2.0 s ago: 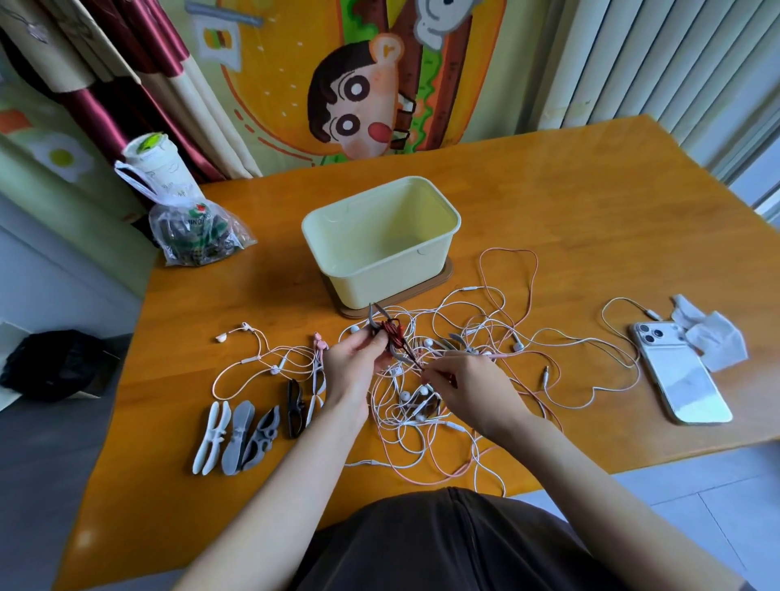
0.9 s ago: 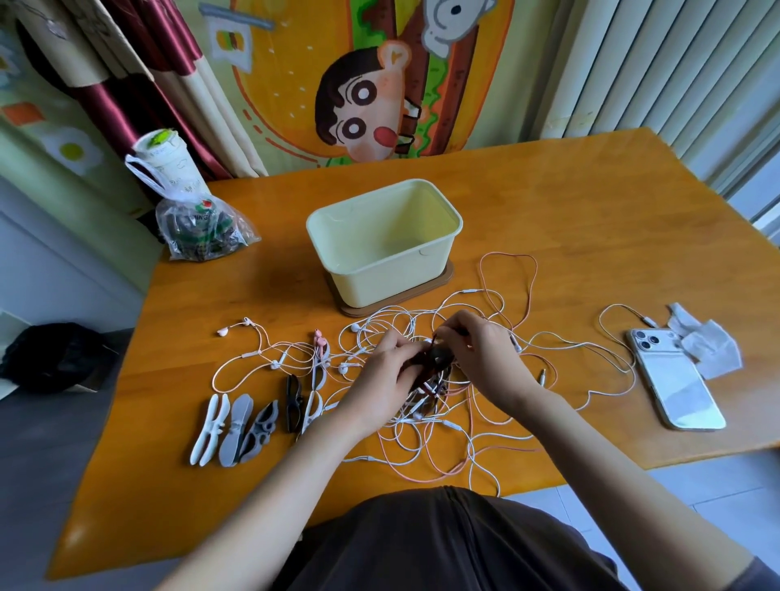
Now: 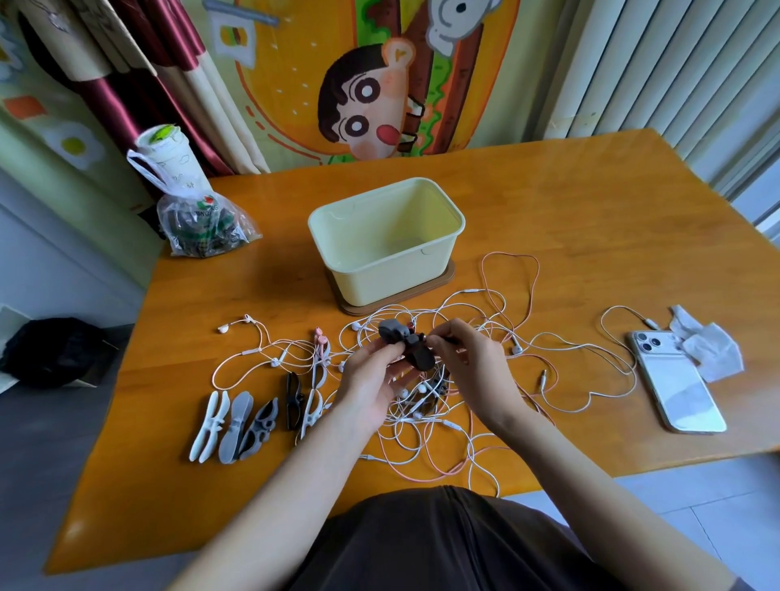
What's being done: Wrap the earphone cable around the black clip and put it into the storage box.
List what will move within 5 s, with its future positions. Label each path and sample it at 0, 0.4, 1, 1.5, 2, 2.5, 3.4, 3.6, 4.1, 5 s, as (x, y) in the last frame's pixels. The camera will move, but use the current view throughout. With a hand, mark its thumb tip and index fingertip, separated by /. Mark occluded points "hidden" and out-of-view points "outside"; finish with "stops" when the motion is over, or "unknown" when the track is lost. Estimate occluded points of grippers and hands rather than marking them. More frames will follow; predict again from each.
black clip wrapped with red earphones: (409, 344) (422, 345) (419, 343) (415, 335) (412, 336) (409, 337) (398, 326) (402, 313) (383, 250) (359, 285)
left hand: (405, 346)/(406, 336) (411, 348)/(411, 329) (414, 342)/(398, 328) (412, 334)/(410, 340) (405, 332)/(405, 341) (403, 335)/(402, 347) (397, 326)/(383, 305) (400, 317)/(382, 295) (360, 246)/(359, 234) (347, 273)/(343, 272)
right hand: (431, 337)/(428, 339) (435, 330)/(432, 332) (427, 334)/(431, 331) (428, 325)/(428, 325) (425, 324)/(427, 323) (422, 327)/(426, 324) (409, 347)/(411, 316) (404, 322)/(417, 302) (389, 258)/(395, 245) (364, 273)/(366, 274)

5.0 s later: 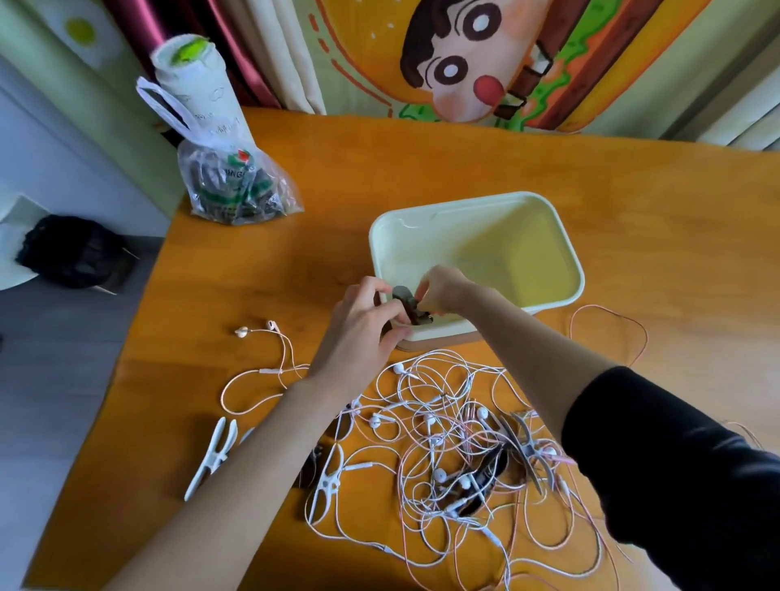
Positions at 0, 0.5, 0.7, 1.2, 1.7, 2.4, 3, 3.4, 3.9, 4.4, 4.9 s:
tangled white earphones: (439, 433) (439, 433) (439, 433) (436, 426) (449, 413) (468, 401) (468, 420) (471, 415) (461, 403) (470, 413) (477, 403)
left hand: (408, 329)/(403, 324) (384, 352)/(391, 334) (385, 381)/(387, 353) (419, 367)/(419, 373) (480, 360)/(479, 369) (451, 389)/(468, 406) (550, 345)/(597, 372) (510, 416)/(523, 412) (461, 398)/(486, 417) (499, 387)/(543, 381) (492, 461)/(469, 453)
right hand: (422, 303)/(424, 300) (435, 327)/(426, 320) (433, 406)/(416, 377) (448, 402)/(442, 389) (481, 379)/(469, 388) (673, 281)/(639, 270) (486, 427)/(476, 433) (598, 349)/(563, 376) (589, 346)/(565, 357) (488, 417)/(484, 425) (532, 386)/(524, 393)

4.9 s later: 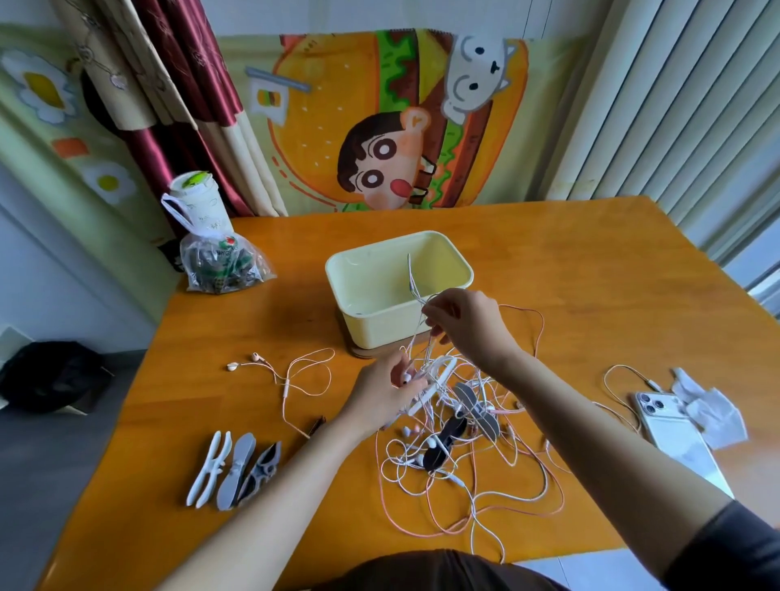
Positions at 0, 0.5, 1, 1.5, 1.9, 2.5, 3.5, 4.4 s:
tangled white earphones: (429, 388) (424, 393) (419, 400) (420, 402) (415, 400) (418, 401) (421, 415) (433, 423)
left hand: (425, 379)/(409, 380) (420, 381)/(410, 382) (409, 375)/(400, 378) (390, 426)/(401, 401) (397, 345)/(409, 352) (413, 312)/(418, 292) (441, 350)/(446, 367) (471, 357)/(474, 375)
right hand: (428, 305)/(427, 315) (445, 301)/(441, 308) (425, 351)/(429, 364) (426, 302)/(425, 309) (429, 319)/(417, 326) (436, 295)/(430, 303) (456, 373)/(448, 333) (455, 378)/(454, 344)

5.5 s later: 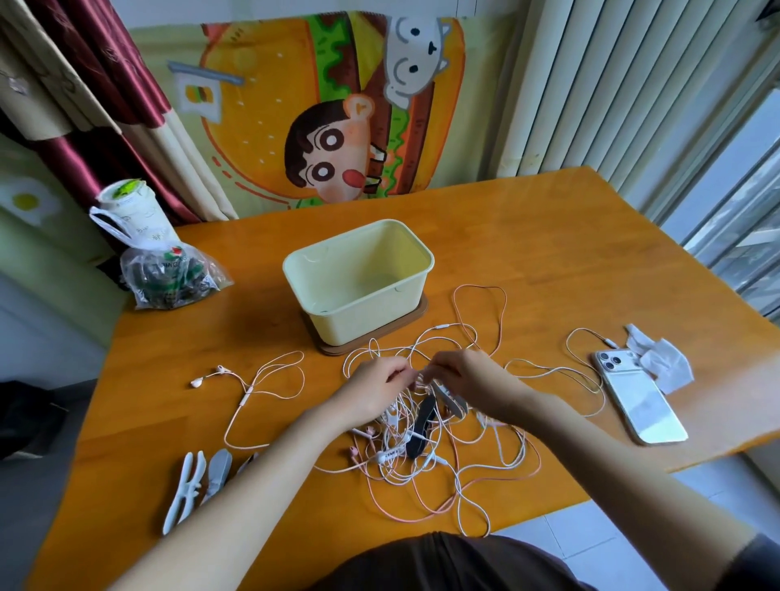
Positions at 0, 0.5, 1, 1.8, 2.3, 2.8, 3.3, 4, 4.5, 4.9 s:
tangled white earphones: (402, 412) (407, 402) (404, 396) (398, 407) (392, 409) (393, 413) (395, 413) (386, 414) (379, 417) (381, 418)
left hand: (416, 368)/(412, 392) (384, 371)/(389, 394) (410, 332)/(419, 350) (380, 404)/(380, 422) (371, 382)/(386, 389) (392, 392)/(395, 398) (392, 409)/(387, 409) (310, 415)/(314, 403) (276, 458)/(277, 444) (301, 455)/(293, 452)
right hand: (427, 365)/(423, 376) (493, 282)/(481, 300) (502, 328)/(500, 309) (447, 348)/(442, 359) (450, 386)/(446, 378) (403, 385)/(404, 397) (407, 383)/(412, 392) (398, 399)/(398, 406) (386, 401)/(386, 404) (388, 402)/(388, 407)

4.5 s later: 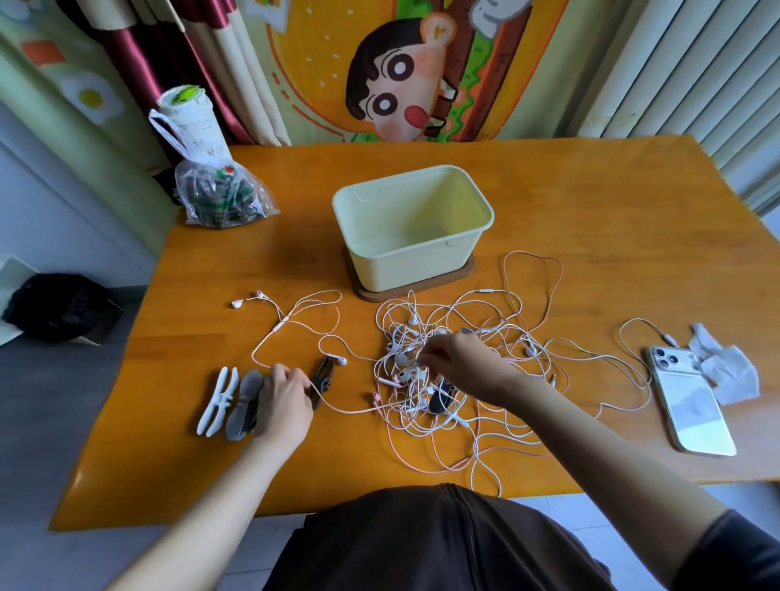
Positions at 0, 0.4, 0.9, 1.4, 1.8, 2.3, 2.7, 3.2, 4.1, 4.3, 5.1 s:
tangled white earphones: (411, 369) (412, 371) (411, 371) (422, 357) (432, 348) (423, 356) (434, 350) (421, 357) stops
black clip: (322, 380) (337, 381) (344, 407) (405, 355) (410, 382) (424, 367) (435, 376) (435, 370) (449, 351) (445, 351) (443, 345)
left hand: (303, 388)/(306, 375) (327, 390)/(319, 386) (340, 388)/(344, 397) (396, 365)/(384, 319) (392, 381)/(410, 345) (409, 368)/(401, 313) (419, 390)/(418, 369) (413, 371)/(425, 362) (433, 362)/(440, 353) (432, 357)/(435, 348) (421, 331)/(431, 342)
right hand: (420, 355)/(419, 359) (422, 357)/(420, 361) (424, 352)/(423, 359) (432, 316)/(430, 321) (465, 290)/(463, 294) (430, 333)/(428, 348) (445, 319)/(446, 330) (433, 346)/(436, 353) (441, 336)/(446, 343) (437, 339)/(440, 345) (439, 337)/(432, 333)

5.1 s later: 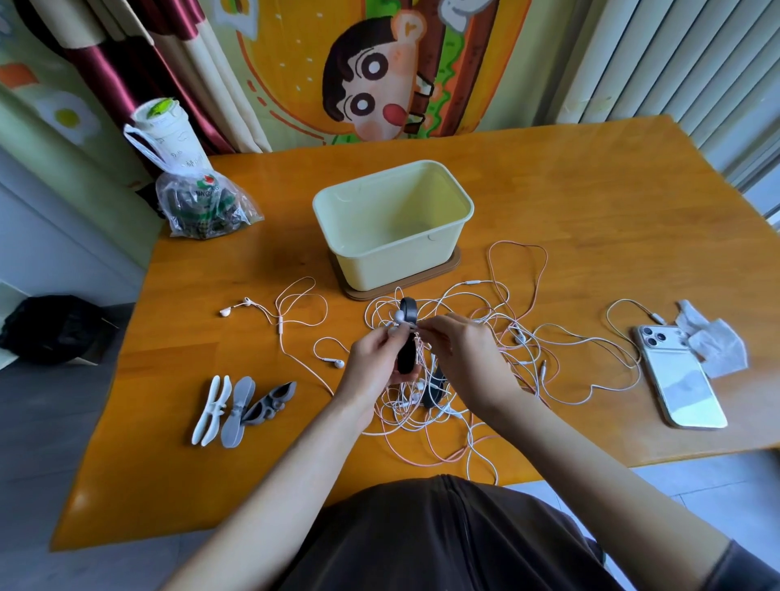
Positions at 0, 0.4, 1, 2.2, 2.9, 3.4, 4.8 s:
tangled white earphones: (409, 347) (409, 348) (408, 351) (407, 359) (413, 362) (414, 363) (419, 349)
black clip: (407, 334) (409, 335) (410, 336) (402, 330) (412, 317) (403, 318) (395, 324)
left hand: (405, 326)/(416, 336) (406, 325)/(419, 333) (411, 329)/(418, 333) (394, 310)/(394, 319) (402, 323)/(409, 307) (394, 317)/(393, 309) (390, 312)/(401, 309)
right hand: (422, 330)/(416, 327) (423, 329)/(418, 321) (420, 330)/(413, 320) (412, 326)/(421, 300) (420, 319)/(417, 319) (405, 331)/(416, 330) (428, 281)/(431, 280)

